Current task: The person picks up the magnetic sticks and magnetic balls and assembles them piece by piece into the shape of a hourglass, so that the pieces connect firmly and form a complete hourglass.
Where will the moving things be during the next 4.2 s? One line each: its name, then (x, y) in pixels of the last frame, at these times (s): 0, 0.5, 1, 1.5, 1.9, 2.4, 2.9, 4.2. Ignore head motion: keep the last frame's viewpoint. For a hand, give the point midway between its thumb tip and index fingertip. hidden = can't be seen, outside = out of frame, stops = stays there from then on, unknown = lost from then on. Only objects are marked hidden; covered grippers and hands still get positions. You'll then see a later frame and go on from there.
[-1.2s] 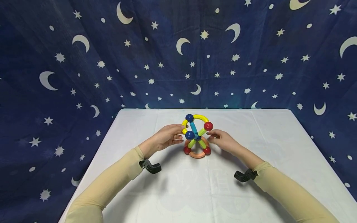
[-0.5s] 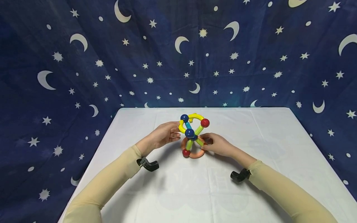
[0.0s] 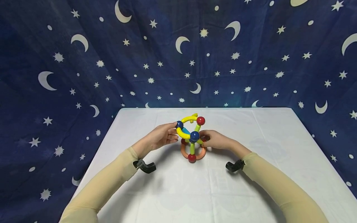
yellow curved magnetic stick: (194, 116) hidden hidden hidden (213, 126) (223, 135) (221, 136) (209, 128)
right hand: (200, 141) (196, 136) (199, 118) (202, 121) (216, 127) (224, 132) (222, 136) (210, 127)

